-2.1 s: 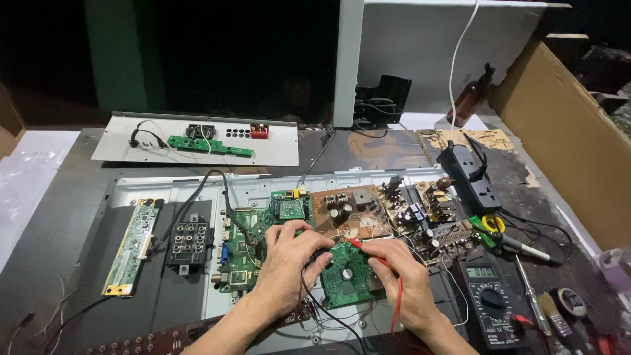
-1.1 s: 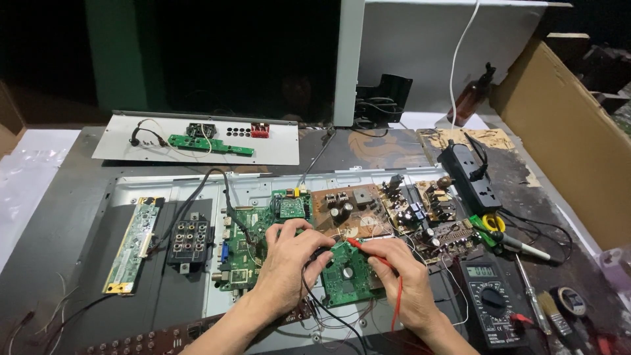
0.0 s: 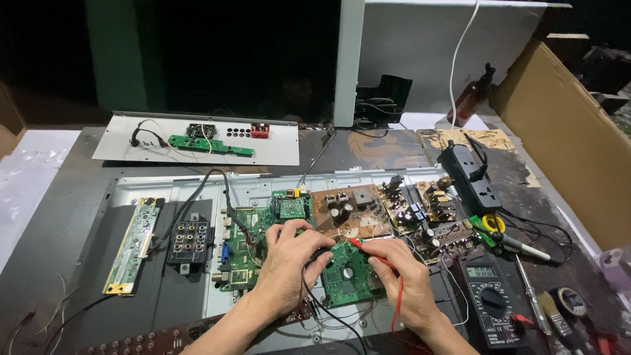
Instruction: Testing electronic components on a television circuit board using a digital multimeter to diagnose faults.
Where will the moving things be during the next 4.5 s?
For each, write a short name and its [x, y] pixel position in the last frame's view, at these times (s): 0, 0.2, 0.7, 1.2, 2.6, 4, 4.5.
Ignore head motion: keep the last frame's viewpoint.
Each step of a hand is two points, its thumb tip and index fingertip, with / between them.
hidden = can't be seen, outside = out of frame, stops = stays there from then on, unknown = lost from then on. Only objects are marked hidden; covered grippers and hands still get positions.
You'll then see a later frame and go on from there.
red multimeter probe: [370, 251] [372, 251] [370, 251] [370, 252] [401, 228] [401, 231] [383, 243]
black multimeter probe: [315, 255] [317, 254] [316, 255] [316, 255] [313, 250] [315, 250] [307, 232]
left hand: [330, 257]/[332, 245] [331, 257]/[332, 245] [330, 256]/[331, 245] [330, 257]/[331, 246] [328, 252]/[329, 239] [328, 253]/[329, 240] [322, 238]/[320, 217]
right hand: [372, 259]/[362, 248] [374, 257]/[364, 246] [372, 258]/[362, 248] [372, 259]/[361, 249] [404, 243]/[397, 224] [408, 238]/[397, 225] [381, 249]/[373, 235]

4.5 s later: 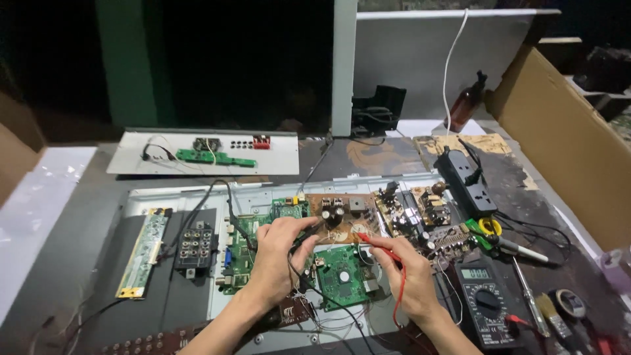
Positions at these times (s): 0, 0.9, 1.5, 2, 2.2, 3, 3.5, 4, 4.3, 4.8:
red multimeter probe: [378, 246] [379, 246] [370, 241] [366, 249] [365, 249] [364, 249] [363, 248] [364, 250] stops
black multimeter probe: [305, 236] [325, 216] [315, 252] stops
left hand: [318, 241]/[317, 221] [339, 217]/[337, 204] [333, 251]/[333, 238] [332, 254]/[332, 242] [332, 256]/[334, 244] [332, 257]/[335, 243] [332, 256]/[335, 241] [333, 257]/[334, 243] stops
right hand: [376, 252]/[368, 239] [377, 253]/[370, 239] [365, 246]/[358, 231] [360, 255]/[354, 246] [359, 256]/[354, 247] [360, 255]/[353, 247] [358, 255]/[353, 246] [360, 256]/[353, 247] [361, 255]/[355, 249] [357, 258]/[353, 250]

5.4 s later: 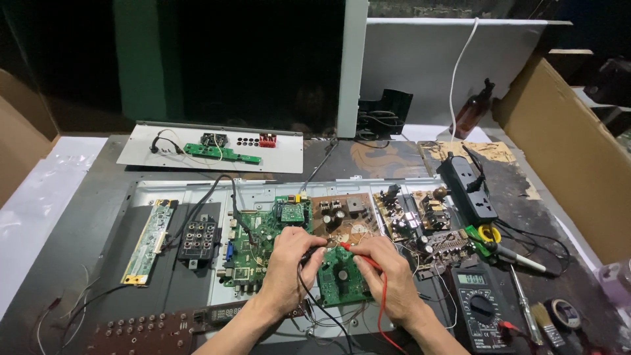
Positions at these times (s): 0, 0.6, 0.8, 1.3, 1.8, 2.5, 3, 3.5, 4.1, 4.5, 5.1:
red multimeter probe: [360, 254] [358, 255] [357, 256] [357, 256] [358, 257] [383, 260] [591, 283] [544, 287] [560, 283] stops
black multimeter probe: [310, 253] [310, 257] [310, 257] [311, 257] [310, 258] [301, 259] [454, 285] [503, 260] [512, 286] stops
slim tester screwdriver: [525, 305] [525, 305] [525, 305] [525, 305] [525, 305] [525, 305] [525, 305] [525, 305] [525, 305] [553, 325] outside
left hand: [325, 252]/[327, 244] [326, 255]/[327, 249] [325, 255]/[327, 249] [325, 255]/[328, 250] [324, 256]/[327, 252] [320, 256]/[324, 247] [440, 308]/[481, 295] [517, 270]/[520, 273] [475, 256]/[501, 252] [386, 277]/[398, 255] [312, 273]/[318, 257]
right hand: [356, 258]/[349, 252] [353, 260]/[348, 254] [353, 260]/[347, 253] [354, 260]/[349, 256] [356, 260]/[350, 254] [376, 265]/[369, 259] [598, 294]/[579, 268] [557, 285]/[538, 272] [592, 343]/[582, 330] [553, 348]/[558, 341] outside

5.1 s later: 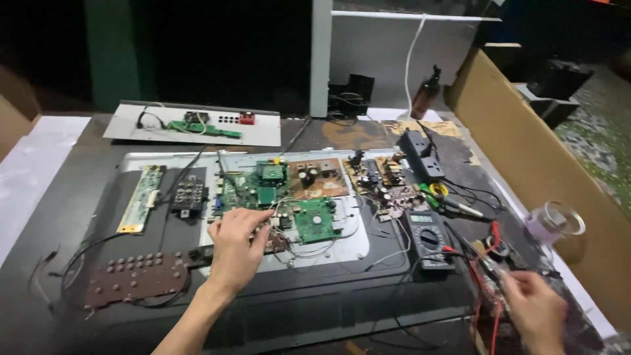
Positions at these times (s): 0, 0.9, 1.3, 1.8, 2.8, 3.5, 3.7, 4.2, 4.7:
slim tester screwdriver: [498, 271] [315, 205] [325, 172] [319, 161] [332, 167] [330, 168] [327, 168] [327, 169] [286, 157]
left hand: [268, 229]/[272, 215] [289, 240]/[283, 241] [258, 205]/[261, 203] [247, 178]/[243, 170] [248, 180]/[241, 170] [296, 256]/[292, 232] [291, 255]/[287, 235] [276, 201]/[268, 195] [238, 185]/[231, 177]
right hand: [507, 278]/[509, 280] [315, 195]/[323, 194] [310, 168]/[310, 172] [308, 157]/[306, 166] [320, 161]/[314, 170] [322, 161]/[315, 170] [322, 162]/[315, 171] [316, 163]/[312, 172] [271, 156]/[273, 165]

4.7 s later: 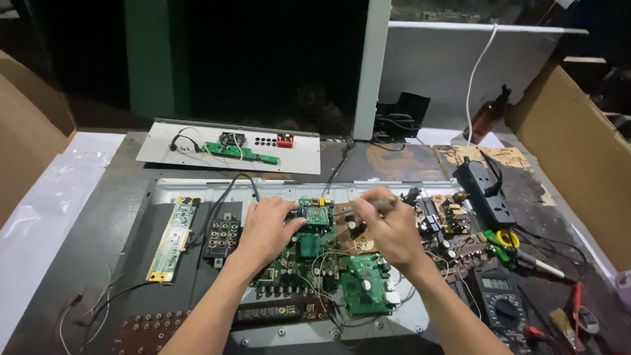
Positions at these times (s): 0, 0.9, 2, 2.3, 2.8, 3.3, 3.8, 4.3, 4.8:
slim tester screwdriver: [369, 207] [369, 198] [367, 198] [369, 198] [367, 196] [375, 199] [356, 212] stops
left hand: [304, 222]/[297, 211] [300, 222]/[297, 209] [287, 222]/[286, 212] [291, 221]/[286, 212] [275, 214]/[277, 211] [269, 221]/[273, 214] stops
right hand: [350, 203]/[350, 211] [358, 194]/[358, 201] [366, 185]/[367, 194] [367, 187]/[368, 196] [367, 182]/[365, 192] [370, 185]/[365, 196] [341, 209]/[342, 212] stops

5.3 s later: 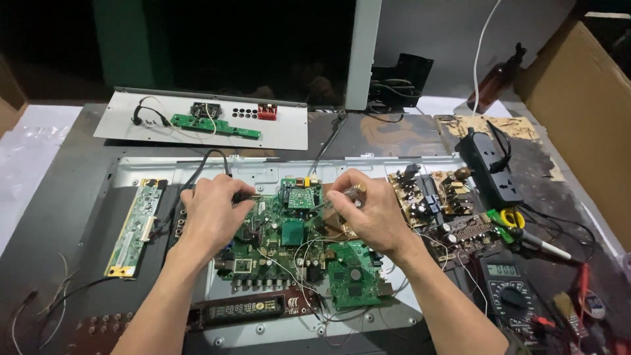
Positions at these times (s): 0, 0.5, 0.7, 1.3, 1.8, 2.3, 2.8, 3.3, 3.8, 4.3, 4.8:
slim tester screwdriver: [340, 197] [340, 199] [339, 199] [340, 195] [342, 195] [341, 195] [342, 192] [338, 196] [341, 192] [342, 191] [348, 186]
left hand: [247, 204]/[252, 197] [246, 203]/[250, 197] [246, 204]/[250, 197] [250, 202]/[250, 195] [250, 201]/[248, 195] [248, 203]/[250, 198] [289, 217]/[292, 216] unknown
right hand: [324, 197]/[324, 199] [326, 198]/[323, 200] [326, 195]/[324, 198] [328, 198]/[329, 202] [329, 196]/[329, 201] [324, 198]/[326, 201] [326, 195]/[327, 199] [325, 196]/[326, 199] [325, 195]/[327, 199] [322, 196]/[322, 197] [337, 183]/[334, 188]

